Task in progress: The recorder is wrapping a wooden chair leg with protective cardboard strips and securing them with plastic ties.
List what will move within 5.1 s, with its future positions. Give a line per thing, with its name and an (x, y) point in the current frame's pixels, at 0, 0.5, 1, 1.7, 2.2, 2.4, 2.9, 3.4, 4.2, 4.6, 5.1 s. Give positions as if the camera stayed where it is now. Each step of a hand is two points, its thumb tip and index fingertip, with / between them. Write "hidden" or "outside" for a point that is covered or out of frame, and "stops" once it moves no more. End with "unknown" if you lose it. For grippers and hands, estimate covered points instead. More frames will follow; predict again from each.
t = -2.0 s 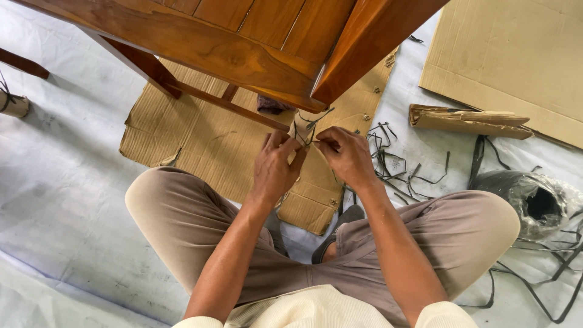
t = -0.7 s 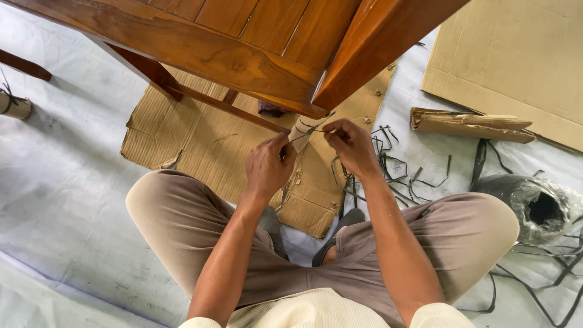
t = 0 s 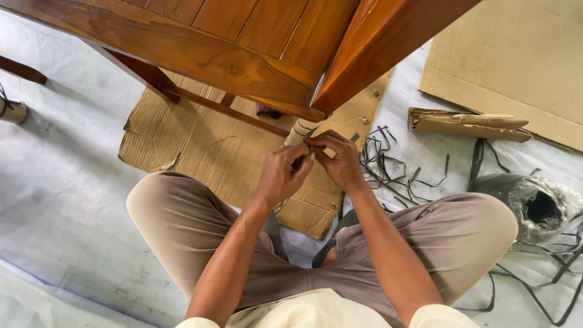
black plastic tie: (307, 142) (308, 138) (308, 134) (309, 133) (308, 133) (308, 132) (308, 135) (311, 138) (312, 132) (312, 133) (304, 127)
left hand: (309, 158)/(305, 156) (305, 140)/(303, 136) (303, 136)/(303, 138) (302, 135)/(302, 139) (301, 137)/(302, 143) (295, 135)/(301, 142) (300, 139)/(302, 137) (304, 133)/(303, 131) (310, 137)/(306, 132) (319, 142)/(314, 142) (317, 134)/(311, 141)
right hand: (311, 148)/(306, 140) (312, 146)/(311, 141) (311, 147)/(310, 144) (312, 143)/(316, 141) (311, 147)/(308, 137) (308, 148)/(307, 140) (312, 147)/(308, 141) (315, 143)/(318, 143) (314, 143)/(316, 140) (318, 143)/(319, 139) (338, 147)/(340, 144)

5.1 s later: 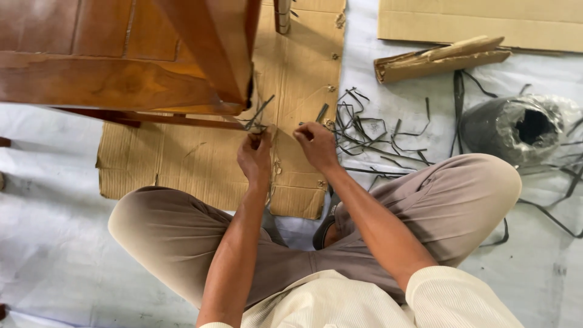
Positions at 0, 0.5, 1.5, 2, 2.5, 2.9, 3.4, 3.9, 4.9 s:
black plastic tie: hidden (340, 149) (308, 136) (296, 130) (290, 138) (256, 102) (251, 110) (262, 123) (267, 151)
left hand: (268, 129)/(268, 136) (308, 140)/(303, 148) (305, 134)/(312, 139) (299, 136)/(300, 136) (274, 139)/(276, 141) (218, 117)/(219, 114) (224, 114)/(226, 113) (239, 143)/(245, 146) (260, 151)/(265, 155)
right hand: (296, 135)/(297, 131) (339, 155)/(340, 153) (313, 143)/(312, 142) (308, 161)/(310, 156) (308, 136)/(312, 140) (290, 96)/(292, 101) (281, 103)/(281, 92) (278, 123)/(280, 129) (270, 162)/(268, 164)

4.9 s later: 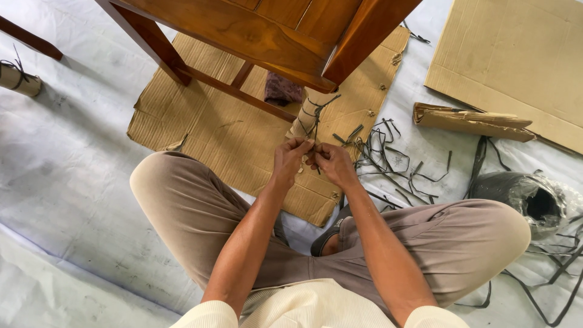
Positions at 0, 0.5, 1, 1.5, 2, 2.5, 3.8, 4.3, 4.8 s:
black plastic tie: (314, 142) (311, 145) (312, 143) (309, 139) (307, 135) (306, 135) (308, 132) (309, 125) (309, 124)
left hand: (309, 140)/(311, 145) (313, 142)/(313, 145) (314, 149)/(314, 142) (311, 147)/(303, 139) (307, 149)/(306, 148) (298, 129)/(301, 133) (302, 143)/(298, 143) (294, 137)/(292, 136) (290, 136)/(288, 135)
right hand: (314, 153)/(310, 155) (324, 146)/(323, 142) (315, 137)/(317, 136) (315, 137)/(315, 135) (315, 143)/(311, 136) (312, 140)/(312, 137) (315, 139)/(315, 134) (327, 121)/(333, 121) (328, 112)/(333, 113)

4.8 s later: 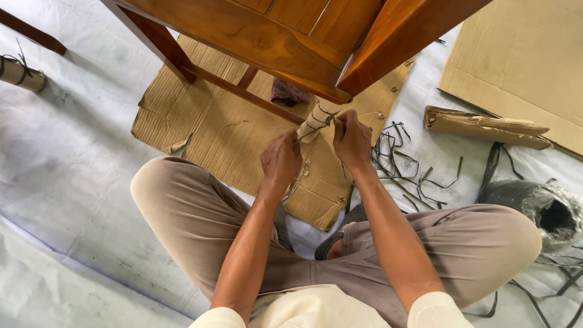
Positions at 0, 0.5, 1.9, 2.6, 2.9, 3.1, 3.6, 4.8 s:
left hand: (297, 142)/(295, 140) (301, 146)/(305, 135) (318, 132)/(313, 133) (314, 135)/(312, 136) (311, 135)/(310, 138) (307, 133)/(304, 132) (310, 132)/(308, 130) (313, 130)/(313, 127)
right hand: (337, 118)/(342, 119) (338, 122)/(340, 121) (320, 143)/(321, 139) (322, 138)/(320, 136) (319, 141)/(315, 136) (316, 141)/(313, 136) (318, 141)/(316, 137) (313, 142)/(313, 147)

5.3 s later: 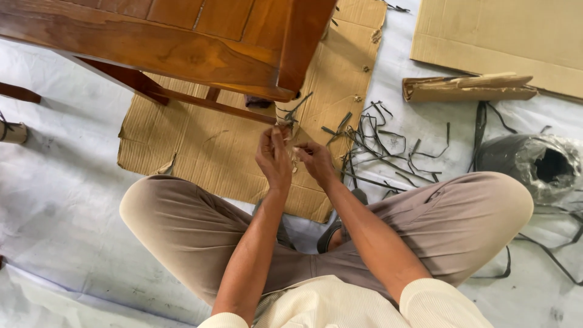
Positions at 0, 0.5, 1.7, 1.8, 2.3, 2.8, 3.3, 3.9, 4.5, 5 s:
black plastic tie: hidden hidden (350, 133) (345, 132) (325, 146) (325, 137) (309, 150) (310, 108) (272, 105) (289, 129)
left hand: (276, 131)/(283, 128) (315, 146)/(313, 150) (323, 161)/(321, 159) (322, 160)/(320, 154) (320, 149)/(319, 151) (301, 139)/(304, 143) (307, 146)/(304, 148) (259, 116)/(253, 110) (260, 108)/(259, 107) (277, 140)/(278, 142)
right hand: (295, 149)/(295, 149) (335, 136)/(336, 134) (356, 130)/(355, 130) (352, 130)/(352, 128) (333, 150)/(332, 149) (350, 131)/(351, 138) (313, 151)/(311, 155) (325, 108)/(322, 111) (303, 101)/(302, 94) (303, 129)/(307, 135)

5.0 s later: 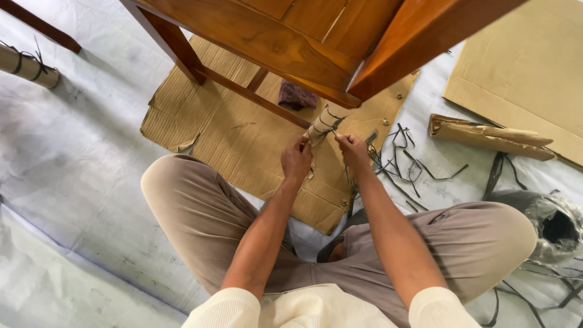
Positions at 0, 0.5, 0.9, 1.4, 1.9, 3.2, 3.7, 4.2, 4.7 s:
black plastic tie: (323, 133) (319, 152) (318, 156) (320, 156) (316, 154) (315, 149) stops
left hand: (310, 142)/(310, 143) (316, 152)/(313, 153) (319, 152)/(318, 154) (319, 152)/(318, 151) (318, 157)/(318, 156) (309, 144)/(313, 147) (307, 146)/(309, 147) (313, 149)/(314, 146) (311, 152)/(309, 150)
right hand: (337, 136)/(338, 143) (328, 153)/(325, 157) (322, 165)/(321, 167) (329, 159)/(328, 154) (319, 150)/(322, 148) (320, 152)/(320, 150) (322, 147)/(322, 150) (321, 149)/(324, 148) (324, 153)/(325, 149)

